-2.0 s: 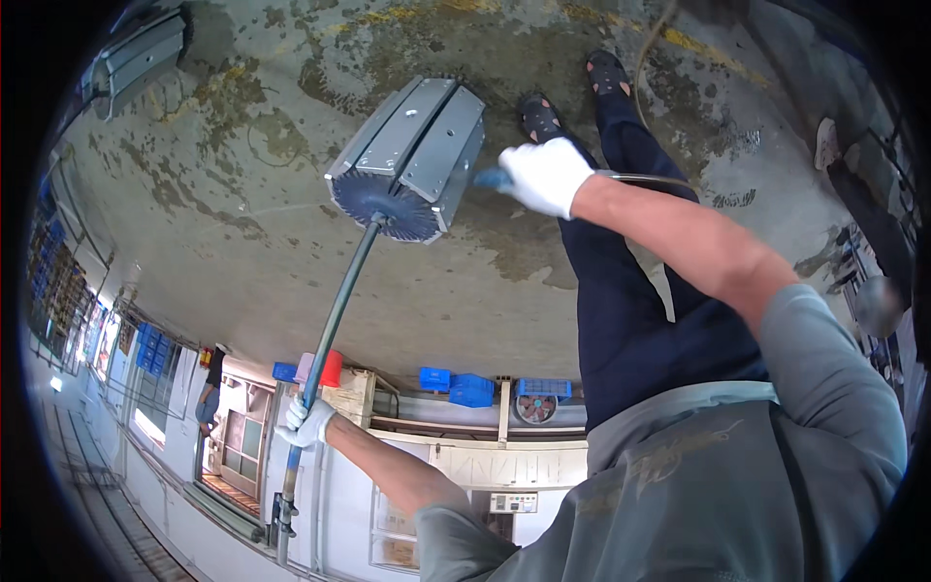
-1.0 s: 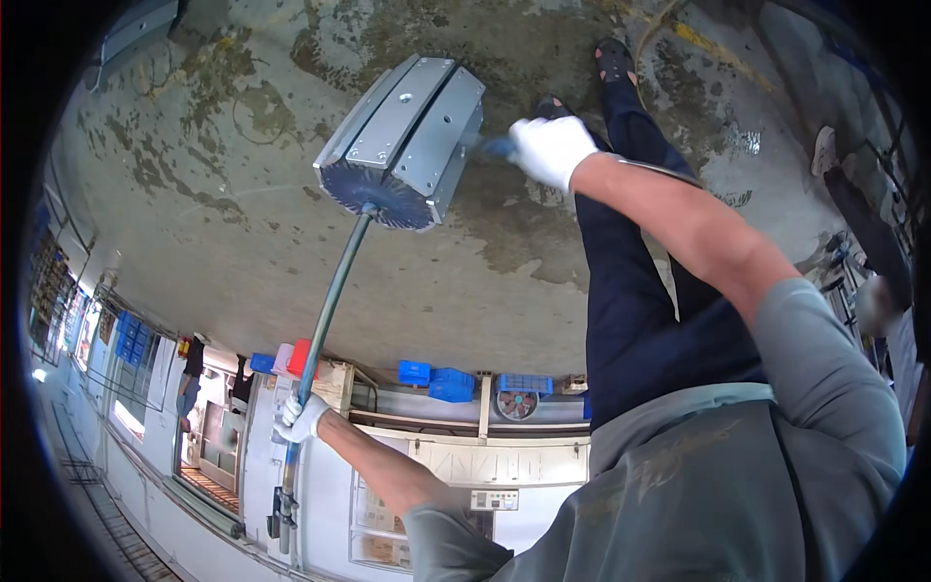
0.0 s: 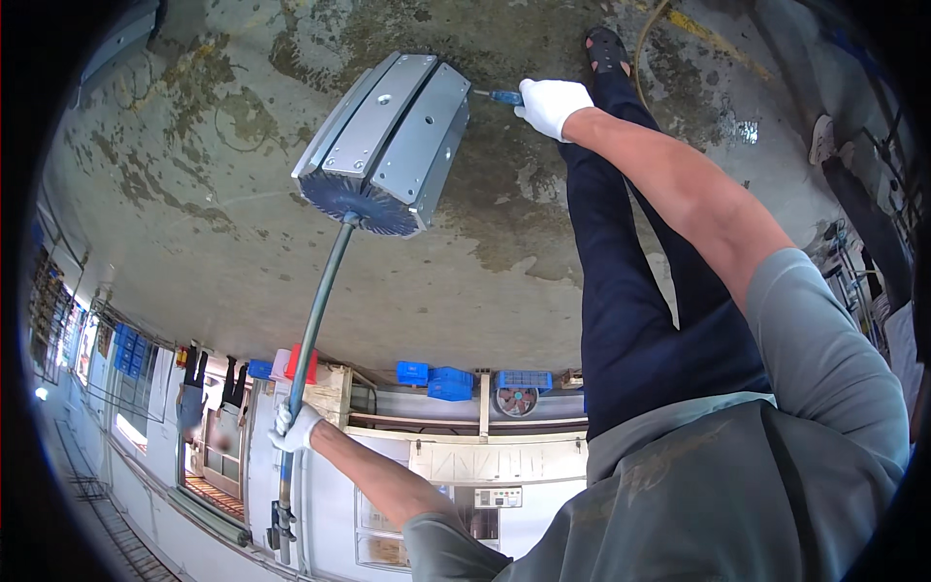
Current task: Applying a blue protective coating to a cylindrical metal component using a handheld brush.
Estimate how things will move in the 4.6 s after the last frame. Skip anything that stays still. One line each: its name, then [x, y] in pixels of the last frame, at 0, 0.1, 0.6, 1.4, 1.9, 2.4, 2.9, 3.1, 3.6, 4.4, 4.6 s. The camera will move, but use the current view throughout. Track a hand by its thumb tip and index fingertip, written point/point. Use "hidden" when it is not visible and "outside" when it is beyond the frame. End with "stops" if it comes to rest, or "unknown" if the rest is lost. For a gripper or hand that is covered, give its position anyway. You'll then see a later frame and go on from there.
cylindrical rack of metal plates on a pole: [383, 147] [382, 146] [382, 147] [392, 148] [402, 154] stops
blue air blow gun with hose: [506, 97] [504, 92] [478, 142] [519, 164] [487, 199] [473, 179] [505, 163] [483, 174] [492, 195] [494, 120] [488, 137]
left hand: [263, 429]/[283, 434] [264, 422]/[282, 426] [262, 417]/[282, 422] [272, 414]/[296, 422] [274, 417]/[301, 422] [284, 418]/[311, 425] stops
right hand: [521, 108]/[534, 102] [518, 106]/[532, 99] [488, 152]/[500, 136] [534, 172]/[541, 165] [495, 208]/[508, 185] [485, 186]/[499, 171] [516, 170]/[531, 159] [495, 194]/[508, 177] [509, 200]/[521, 187] [508, 129]/[521, 122] [505, 143]/[517, 134]

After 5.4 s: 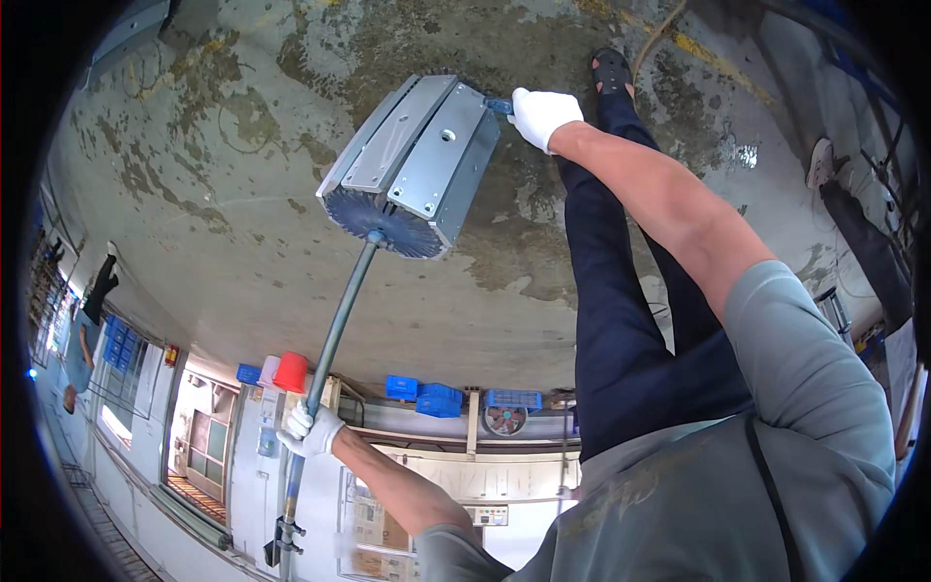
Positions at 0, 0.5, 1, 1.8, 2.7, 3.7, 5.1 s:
cylindrical rack of metal plates on a pole: [407, 167] [412, 171] [411, 175] [402, 180] [416, 178] [421, 174] [427, 174]
blue air blow gun with hose: [502, 106] [521, 113] [505, 103] [498, 158] [472, 179] [491, 122] [506, 88]
left hand: [275, 431]/[299, 439] [281, 435]/[306, 441] [290, 437]/[316, 442] [303, 425]/[320, 421] [318, 436]/[343, 438] [327, 442]/[356, 449] [336, 443]/[362, 449]
right hand: [513, 115]/[529, 111] [533, 121]/[546, 112] [512, 115]/[529, 99] [503, 178]/[524, 158] [491, 188]/[505, 167] [501, 133]/[518, 121] [512, 102]/[528, 91]

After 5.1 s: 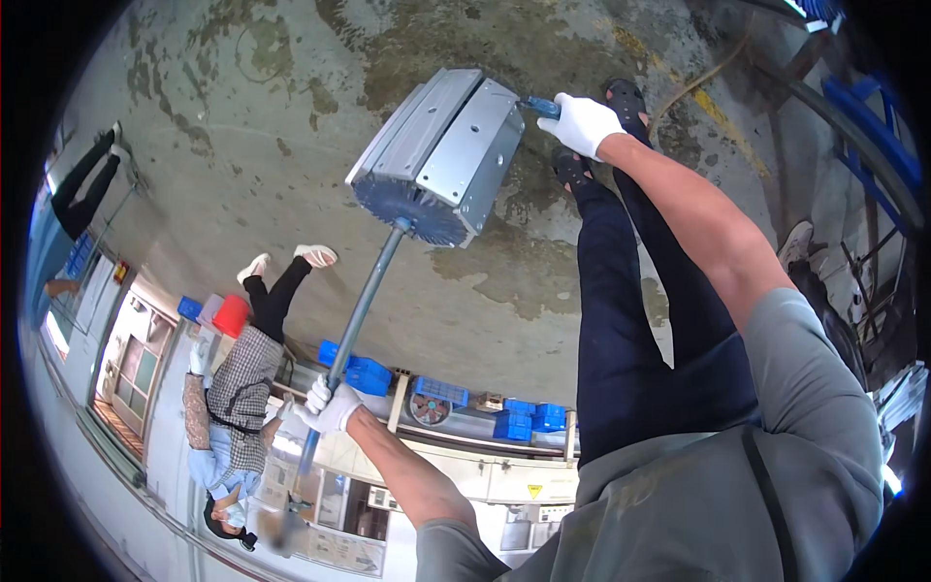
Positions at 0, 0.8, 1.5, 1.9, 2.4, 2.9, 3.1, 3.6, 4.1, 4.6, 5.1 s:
cylindrical rack of metal plates on a pole: [435, 157] [434, 166] [437, 169] [456, 185] [461, 188] [459, 176] stops
blue air blow gun with hose: [543, 106] [543, 194] [525, 149] [559, 199] [518, 236] [559, 190] [568, 161] [564, 200] [582, 176] [579, 159] [543, 207]
left hand: [292, 405]/[317, 414] [296, 393]/[321, 398] [320, 390]/[342, 398] [307, 382]/[334, 391] [287, 366]/[312, 377] [282, 380]/[306, 390] [281, 386]/[303, 396] [272, 379]/[296, 392] stops
right hand: [545, 121]/[560, 115] [547, 207]/[563, 190] [527, 177]/[549, 159] [564, 221]/[583, 205] [535, 234]/[556, 222] [561, 206]/[576, 199] [571, 173]/[584, 170] [565, 215]/[577, 205] [585, 188]/[596, 184] [579, 175]/[593, 172] [547, 220]/[561, 211]

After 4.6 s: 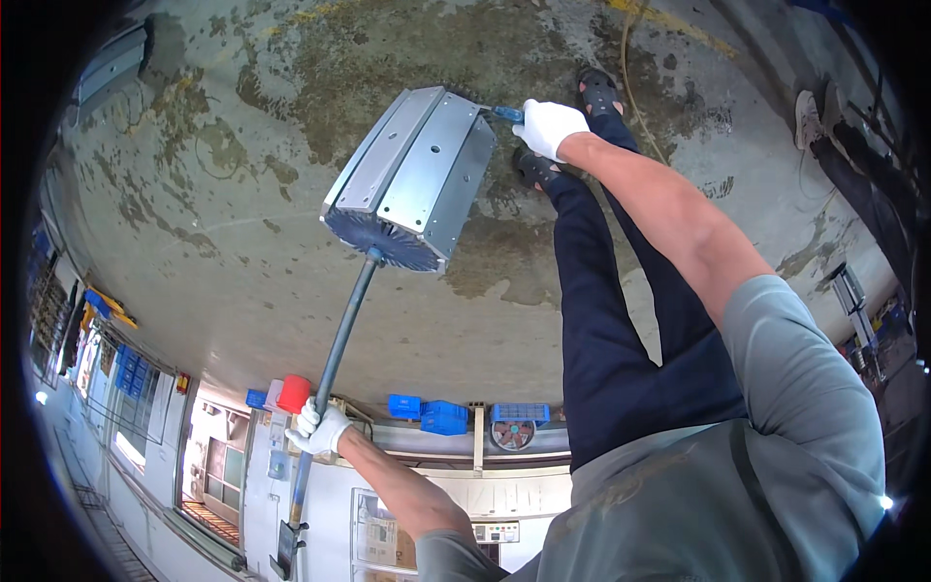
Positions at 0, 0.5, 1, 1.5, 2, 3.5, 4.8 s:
cylindrical rack of metal plates on a pole: [407, 179] [407, 183] [407, 181] [409, 180] [408, 181] [435, 203] [430, 209]
blue air blow gun with hose: [509, 113] [475, 172] [495, 235] [512, 135] [479, 137] [545, 213] [539, 164]
left hand: [284, 428]/[309, 436] [290, 428]/[314, 436] [294, 428]/[319, 435] [295, 433]/[320, 441] [293, 440]/[318, 437] [329, 441]/[356, 445] [319, 443]/[345, 446]
right hand: [516, 129]/[533, 121] [484, 183]/[499, 169] [510, 237]/[524, 224] [523, 144]/[538, 137] [487, 150]/[506, 138] [562, 216]/[571, 205] [551, 168]/[563, 158]

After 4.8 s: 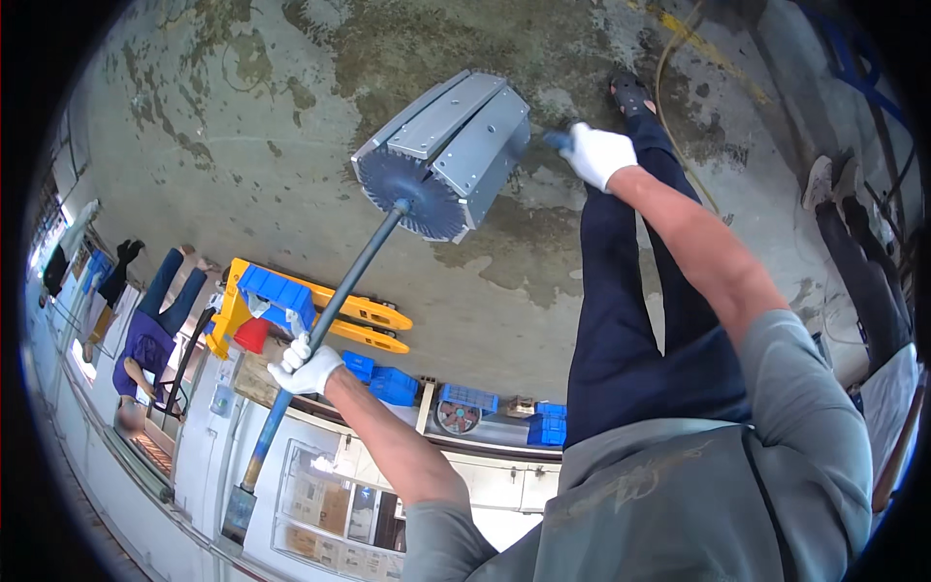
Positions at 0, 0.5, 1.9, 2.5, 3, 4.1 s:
cylindrical rack of metal plates on a pole: [439, 157] [445, 171] [457, 185] [458, 176] [458, 168] [465, 171]
blue air blow gun with hose: [557, 141] [589, 98] [602, 169] [585, 114] [593, 160] [553, 107]
left hand: [267, 365]/[292, 374] [278, 368]/[304, 372] [301, 371]/[327, 377] [307, 380]/[332, 388] [319, 381]/[337, 370] [378, 398]/[401, 403]
right hand: [568, 148]/[582, 141] [583, 107]/[601, 101] [594, 172]/[607, 159] [580, 128]/[603, 119] [597, 170]/[608, 161] [561, 117]/[579, 107]

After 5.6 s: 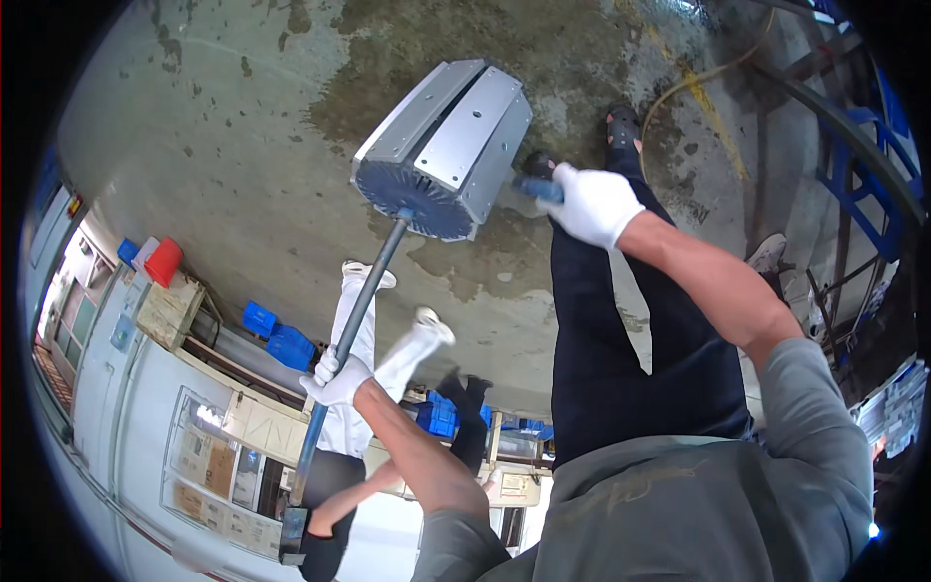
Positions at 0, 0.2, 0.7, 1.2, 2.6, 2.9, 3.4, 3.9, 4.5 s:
cylindrical rack of metal plates on a pole: [441, 151] [445, 150] [447, 151] [443, 149] [439, 152] [457, 162] [461, 174] stops
blue air blow gun with hose: [541, 189] [544, 183] [545, 110] [546, 89] [530, 205] [551, 231] [549, 220] [517, 218] [558, 154]
left hand: [300, 376]/[324, 386] [300, 372]/[324, 385] [297, 376]/[322, 389] [297, 378]/[321, 391] [272, 363]/[299, 372] [258, 349]/[290, 362] [275, 350]/[301, 366] [279, 348]/[305, 363] [279, 355]/[304, 372]
right hand: [543, 204]/[562, 185] [548, 196]/[567, 181] [546, 119]/[562, 117] [544, 103]/[563, 102] [545, 211]/[554, 197] [557, 227]/[571, 217] [553, 232]/[570, 223] [530, 217]/[546, 210] [563, 165]/[577, 162]

